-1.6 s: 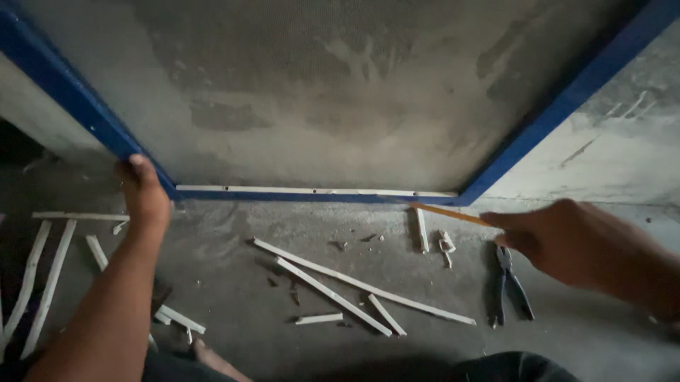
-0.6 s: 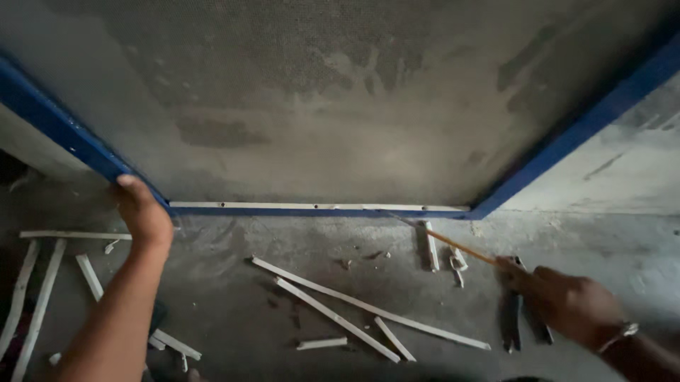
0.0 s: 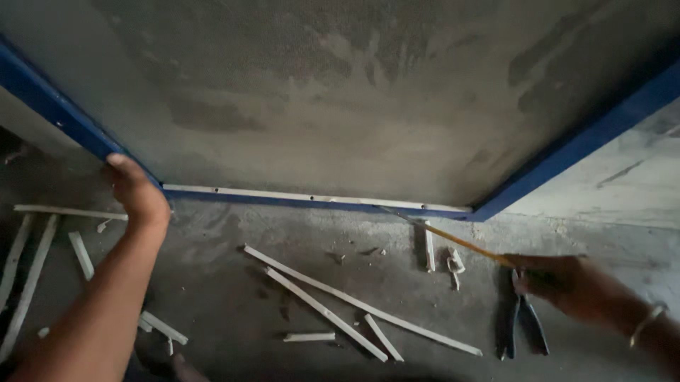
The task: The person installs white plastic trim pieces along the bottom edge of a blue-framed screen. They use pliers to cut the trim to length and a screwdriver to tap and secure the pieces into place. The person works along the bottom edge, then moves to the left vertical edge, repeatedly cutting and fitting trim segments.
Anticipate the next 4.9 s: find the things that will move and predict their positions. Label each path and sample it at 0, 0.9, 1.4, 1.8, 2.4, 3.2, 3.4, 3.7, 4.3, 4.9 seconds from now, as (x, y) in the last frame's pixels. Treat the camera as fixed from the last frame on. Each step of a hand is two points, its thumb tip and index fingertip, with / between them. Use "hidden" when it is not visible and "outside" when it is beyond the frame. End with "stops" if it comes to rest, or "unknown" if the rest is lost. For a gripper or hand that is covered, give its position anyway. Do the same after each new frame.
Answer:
long yellow screwdriver: (467, 246) (459, 243) (441, 263) (454, 246) (453, 249) (451, 240) (450, 234) (454, 235) (430, 196) (450, 233)
left hand: (115, 157)/(122, 151) (104, 158)/(104, 151) (104, 161)/(106, 151) (119, 159)/(130, 148) (115, 160)/(122, 150) (100, 168)/(98, 151) (115, 168)/(109, 156) (127, 159)/(130, 152) (137, 152)/(143, 154) (137, 160)/(145, 160)
right hand: (518, 280)/(505, 259) (527, 293)/(499, 268) (490, 310)/(475, 278) (524, 303)/(497, 268) (499, 290)/(486, 260) (500, 268)/(477, 236) (495, 265)/(478, 235) (505, 280)/(478, 240) (485, 201)/(466, 192) (503, 261)/(479, 239)

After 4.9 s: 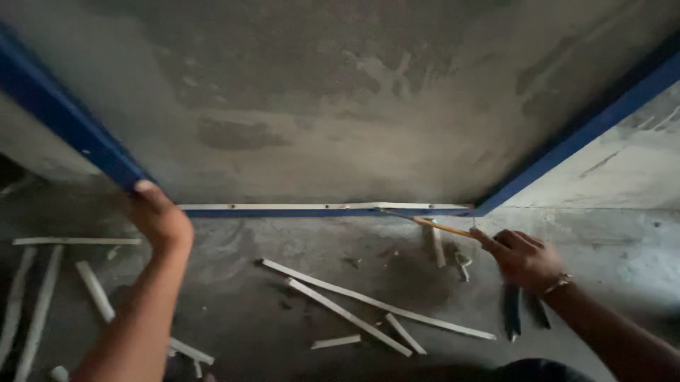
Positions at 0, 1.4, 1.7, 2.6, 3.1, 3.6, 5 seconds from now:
long yellow screwdriver: (448, 228) (415, 196) (430, 209) (379, 207) (459, 227) (451, 226) (421, 214)
left hand: (144, 181)/(146, 181) (150, 176)/(143, 177) (152, 177)/(143, 176) (151, 175)/(145, 178) (158, 177)/(147, 174) (151, 180)/(133, 177) (141, 185)/(125, 186)
right hand: (499, 249)/(475, 231) (479, 209)/(454, 189) (499, 220)/(460, 202) (438, 240)/(436, 223) (518, 255)/(494, 231) (506, 253)/(491, 231) (470, 229)/(443, 212)

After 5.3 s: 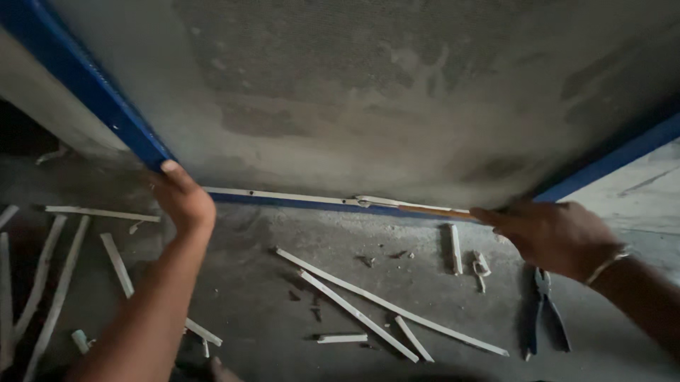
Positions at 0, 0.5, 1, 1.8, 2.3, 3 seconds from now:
long yellow screwdriver: (444, 213) (422, 217) (441, 219) (462, 190) (457, 212) (448, 222)
white trim strip with screw holes: (304, 197) (304, 197) (304, 197) (274, 195) stops
left hand: (171, 163)/(159, 161) (171, 163)/(167, 167) (178, 167)/(163, 166) (345, 214)/(321, 193) (312, 174)/(302, 172) (329, 183)/(322, 182)
right hand: (502, 235)/(472, 210) (502, 257)/(480, 231) (499, 240)/(466, 216) (522, 210)/(527, 203) (487, 272)/(490, 247) (481, 276)/(485, 248)

